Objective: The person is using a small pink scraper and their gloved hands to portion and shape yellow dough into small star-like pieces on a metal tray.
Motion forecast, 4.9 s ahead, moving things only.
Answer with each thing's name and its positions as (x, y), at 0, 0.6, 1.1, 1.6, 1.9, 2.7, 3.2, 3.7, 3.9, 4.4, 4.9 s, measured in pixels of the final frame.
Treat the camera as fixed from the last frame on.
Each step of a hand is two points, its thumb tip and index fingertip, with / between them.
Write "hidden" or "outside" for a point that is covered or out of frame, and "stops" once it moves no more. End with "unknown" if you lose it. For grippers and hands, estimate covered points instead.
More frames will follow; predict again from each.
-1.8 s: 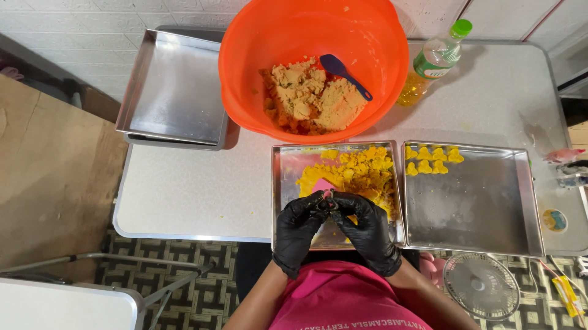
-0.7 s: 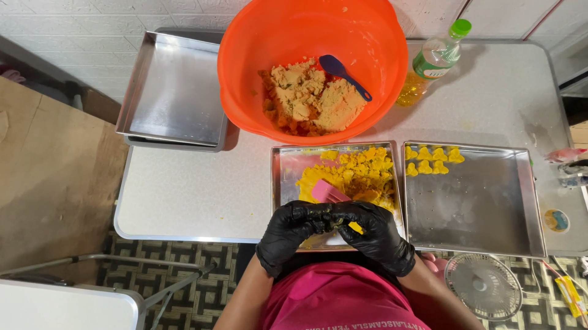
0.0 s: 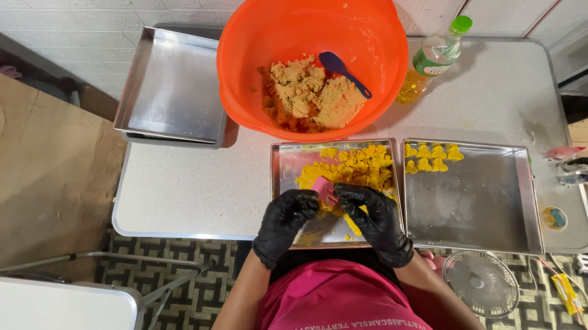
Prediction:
pink spatula: (328, 192) (340, 190) (354, 177) stops
small metal cookie cutter: (313, 201) (294, 192) (291, 195) (289, 190) (282, 190) (278, 189) stops
flattened yellow dough slab: (310, 179) (310, 179) (299, 177) (280, 156) (298, 151) (295, 183) (313, 157) (306, 187) (309, 180) (317, 173) (310, 200)
left hand: (314, 208)/(312, 196) (291, 201)/(288, 188) (287, 204)/(287, 191) (284, 202)/(284, 187) (276, 200)/(273, 188) (278, 194)/(272, 186) (267, 196)/(268, 187) (275, 193)/(270, 185) (270, 190)/(265, 184) (269, 192)/(264, 184) (274, 191)/(271, 184)
right hand: (343, 200)/(338, 190) (349, 202)/(342, 175) (303, 220)/(295, 210) (302, 208)/(291, 190) (286, 211)/(278, 181) (296, 200)/(286, 173) (287, 219)/(277, 179) (291, 192)/(281, 174) (291, 212)/(285, 173) (283, 201)/(283, 170) (290, 207)/(286, 182)

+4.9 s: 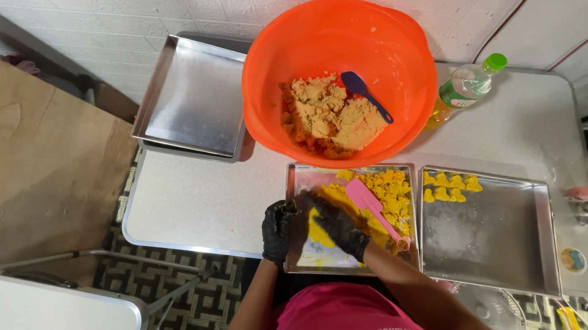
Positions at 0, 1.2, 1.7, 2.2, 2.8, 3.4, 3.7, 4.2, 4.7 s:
small metal cookie cutter: (292, 207) (303, 206) (298, 209) (299, 210) (326, 224) (321, 226) (320, 225) (326, 225) (326, 225)
flattened yellow dough slab: (326, 225) (331, 235) (335, 219) stops
left hand: (289, 211)/(286, 203) (299, 211)/(295, 202) (293, 215)/(293, 200) (293, 215)/(293, 202) (327, 229)/(326, 216) (321, 229)/(314, 222) (317, 228)/(310, 221) (310, 226)/(305, 207) (318, 233)/(311, 216)
right hand: (304, 230)/(302, 203) (314, 215)/(310, 203) (321, 241)/(320, 213) (322, 258)/(318, 224) (348, 231)/(342, 211) (330, 231)/(328, 216) (329, 231)/(328, 216) (369, 219)/(368, 201) (381, 221)/(378, 199)

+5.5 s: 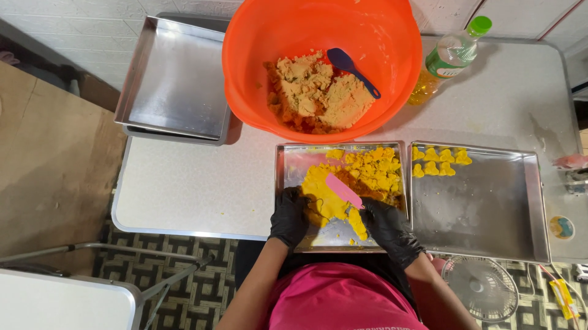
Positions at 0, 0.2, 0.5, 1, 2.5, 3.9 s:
pink spatula: (350, 195) (345, 203) (350, 220) (350, 240) (344, 186) (344, 186)
small metal cookie cutter: (311, 201) (307, 200) (309, 199) (309, 204) (309, 212) (325, 216)
left hand: (310, 196)/(299, 187) (307, 205)/(303, 191) (304, 211)/(308, 201) (314, 212)/(309, 191) (311, 210)/(309, 205) (319, 212)/(321, 201)
right hand: (356, 211)/(357, 203) (358, 218)/(358, 209) (363, 233)/(359, 214) (363, 249)/(356, 229) (330, 214)/(329, 190) (329, 211)/(322, 204)

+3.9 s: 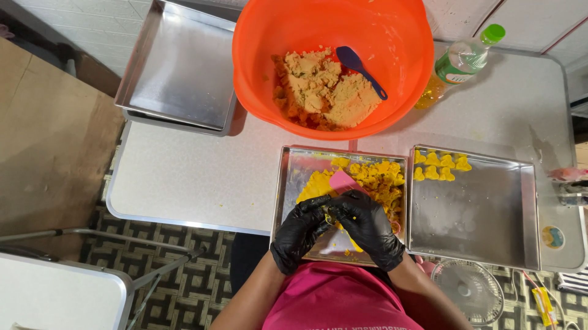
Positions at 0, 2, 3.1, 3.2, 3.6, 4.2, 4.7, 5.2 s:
small metal cookie cutter: (329, 214) (350, 208) (334, 202) (337, 210) (342, 220) (346, 223) (355, 214) (350, 218)
left hand: (323, 210)/(325, 198) (313, 202)/(313, 198) (326, 205)/(326, 190) (330, 209)/(330, 192) (333, 223)/(334, 213) (340, 230)/(343, 218) (335, 228)/(332, 210) (346, 231)/(341, 216)
right hand: (334, 209)/(328, 201) (348, 198)/(346, 191) (339, 207)/(339, 188) (342, 212)/(339, 195) (347, 232)/(347, 211) (353, 229)/(353, 215) (358, 219)/(357, 208) (358, 222)/(358, 211)

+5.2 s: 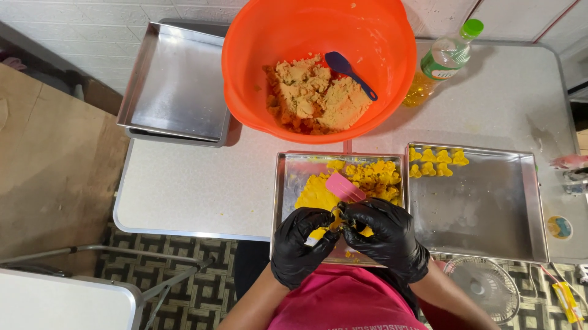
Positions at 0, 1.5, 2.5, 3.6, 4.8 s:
small metal cookie cutter: (338, 218) (333, 215) (335, 212) (337, 216) (324, 215)
left hand: (335, 231)/(328, 217) (330, 222)/(319, 206) (330, 226)/(326, 210) (331, 226)/(327, 215) (323, 223)/(316, 209)
right hand: (348, 221)/(345, 210) (337, 224)/(339, 209) (341, 223)/(341, 203) (347, 215)/(346, 209) (330, 204)/(326, 203)

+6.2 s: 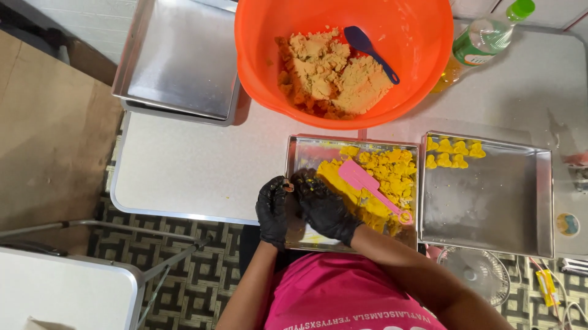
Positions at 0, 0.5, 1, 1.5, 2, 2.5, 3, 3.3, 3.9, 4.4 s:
small metal cookie cutter: (288, 187) (299, 194) (292, 189) (290, 183) (291, 184) stops
flattened yellow dough slab: (334, 182) (341, 181) (330, 196) (325, 186) stops
left hand: (279, 188)/(277, 180) (294, 202)/(292, 187) (282, 191)/(282, 181) (281, 185)/(278, 177) (284, 186)/(279, 177) (287, 186)/(283, 175) (289, 188)/(287, 176) stops
right hand: (299, 200)/(291, 184) (294, 201)/(306, 168) (348, 161)/(331, 152) (328, 206)/(322, 183) (335, 199)/(324, 179) (322, 207)/(311, 186) (335, 217)/(320, 199) (336, 217)/(319, 201) (340, 217)/(324, 201) (333, 206)/(319, 190)

